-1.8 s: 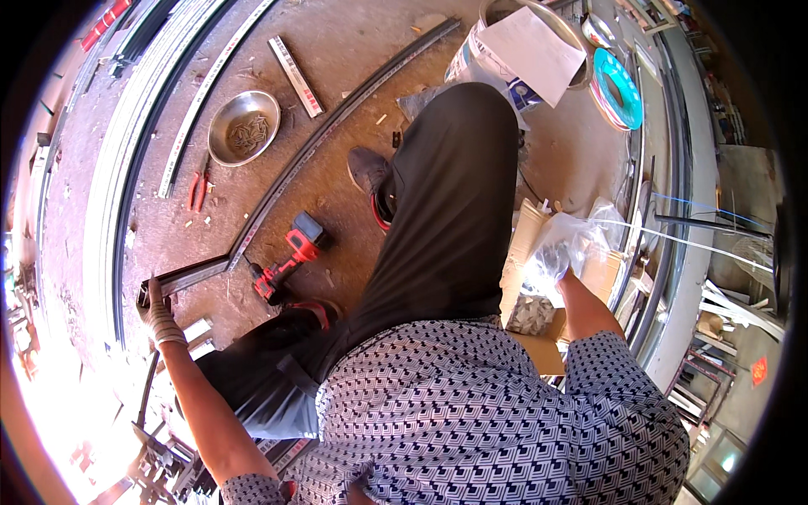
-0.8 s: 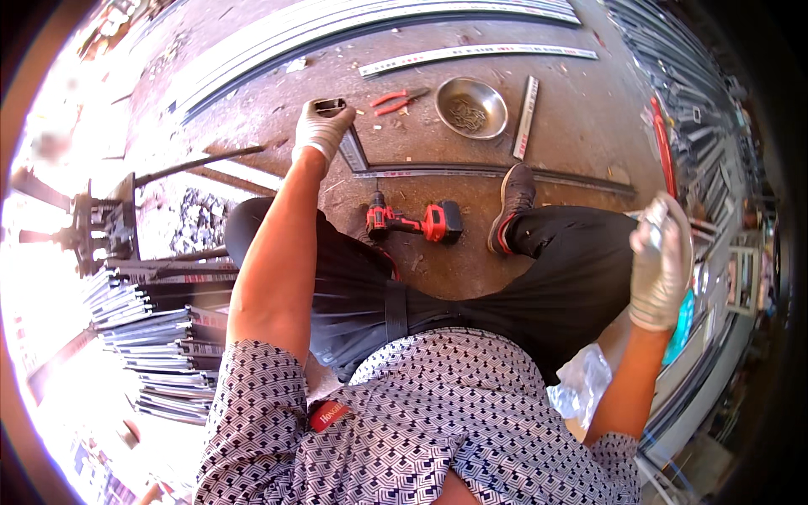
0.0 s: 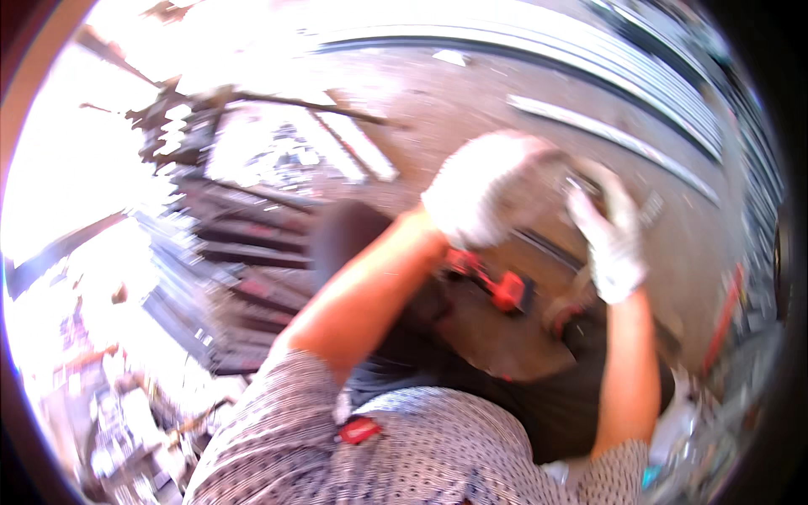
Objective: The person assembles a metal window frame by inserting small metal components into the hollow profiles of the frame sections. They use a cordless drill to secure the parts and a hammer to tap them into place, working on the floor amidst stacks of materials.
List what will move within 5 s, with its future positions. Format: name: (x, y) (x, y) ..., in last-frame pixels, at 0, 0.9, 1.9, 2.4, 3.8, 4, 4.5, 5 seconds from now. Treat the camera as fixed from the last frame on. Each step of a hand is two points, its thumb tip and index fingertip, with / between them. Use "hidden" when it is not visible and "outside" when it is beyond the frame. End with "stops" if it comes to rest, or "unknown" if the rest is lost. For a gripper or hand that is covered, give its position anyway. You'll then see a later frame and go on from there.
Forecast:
L-shaped metal window frame section: (537, 242) (480, 259) (481, 253) (484, 254) (497, 230) stops
small metal roller wheel: (581, 186) (557, 134) (536, 129) (531, 126) (479, 139) (480, 141) (479, 146) hidden
left hand: (540, 189)/(550, 152) (549, 157)/(543, 153) (515, 133)/(519, 137) (513, 135)/(512, 137) (472, 164)/(466, 142) (483, 163)/(478, 144) (486, 160)/(482, 145) (478, 151)/(479, 138)
right hand: (572, 192)/(572, 167) (560, 142)/(553, 129) (548, 144)/(543, 131) (544, 143)/(536, 133) (496, 147)/(503, 131) (495, 151)/(502, 134) (495, 154)/(502, 136) (492, 158)/(494, 149)

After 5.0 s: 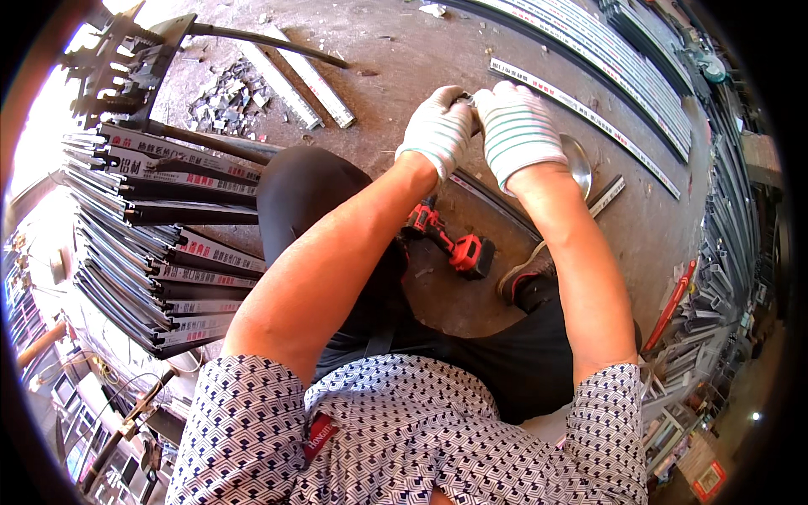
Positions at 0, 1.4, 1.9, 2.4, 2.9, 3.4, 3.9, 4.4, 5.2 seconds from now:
L-shaped metal window frame section: (477, 189) (492, 198) (486, 191) (489, 193) (497, 189) stops
small black plastic piece: hidden (536, 304) (536, 304) (536, 302) (613, 246) (604, 177) (535, 162) (517, 125) (480, 110)
left hand: (467, 106)/(467, 92) (421, 59)/(415, 63) (412, 53)/(410, 58) (403, 56)/(399, 63) (425, 78)/(412, 77) (476, 113)/(479, 105) (518, 160)/(523, 150) (499, 127)/(509, 107) (465, 119)/(456, 102)
right hand: (484, 116)/(486, 106) (489, 328)/(485, 331) (526, 311)/(521, 315) (536, 300)/(535, 305) (614, 254)/(610, 246) (612, 191)/(608, 179) (551, 166)/(536, 167) (535, 138)/(520, 134) (483, 122)/(490, 105)

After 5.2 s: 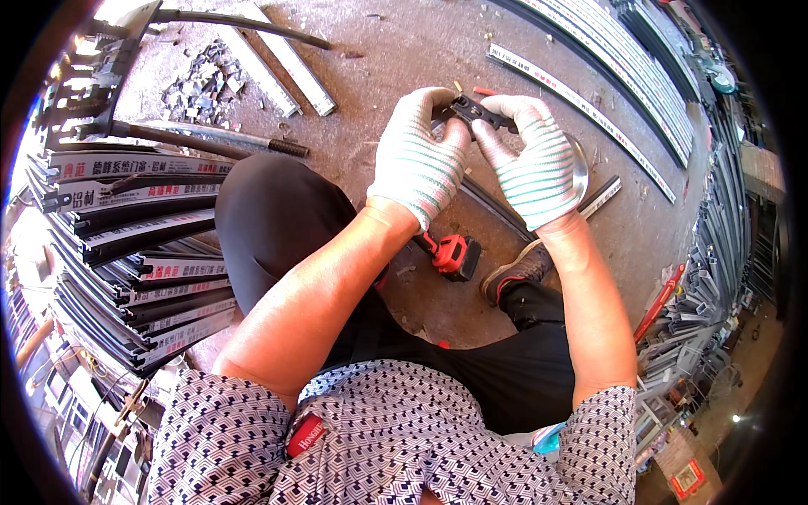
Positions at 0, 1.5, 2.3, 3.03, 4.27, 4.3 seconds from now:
long metal profile with white printed film: (593, 114) (593, 114) (593, 114) (582, 115) (630, 259) (625, 263)
left hand: (458, 122)/(449, 100) (464, 98)/(454, 92) (420, 83)/(416, 82) (357, 52)/(357, 51) (580, 221)/(562, 224) (583, 226)/(561, 233)
right hand: (480, 128)/(490, 109) (467, 125)/(486, 110) (534, 117)/(540, 115) (533, 88)/(534, 76) (615, 264)/(638, 255) (603, 271)/(626, 259)

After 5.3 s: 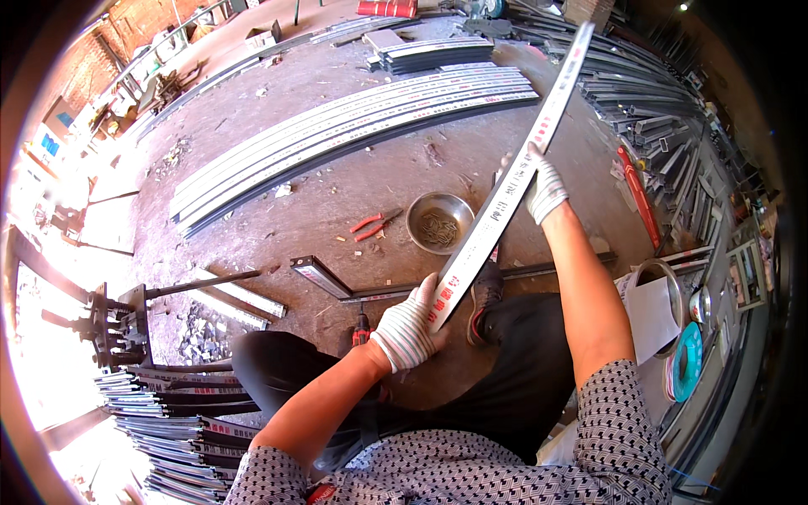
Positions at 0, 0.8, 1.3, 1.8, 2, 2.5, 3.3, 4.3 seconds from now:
L-shaped metal window frame section: (379, 294) (379, 294) (379, 294) (379, 294) (379, 294) (379, 294) (379, 294) (401, 296)
long metal profile with white printed film: (515, 187) (527, 101) (352, 169) (368, 220) (387, 224) (431, 229) (420, 241) (444, 248)
left hand: (445, 328)/(431, 274) (428, 206)/(398, 171) (291, 152)/(312, 149) (414, 211)/(421, 212) (386, 222)/(390, 216) (375, 248)/(377, 235) (372, 250)/(377, 247) (292, 259)/(297, 261)
right hand: (529, 144)/(516, 153) (530, 168)/(533, 159) (531, 213)/(529, 197) (502, 230)/(485, 216) (517, 226)/(504, 214) (538, 240)/(528, 224) (491, 258)/(484, 238) (505, 259)/(498, 242)

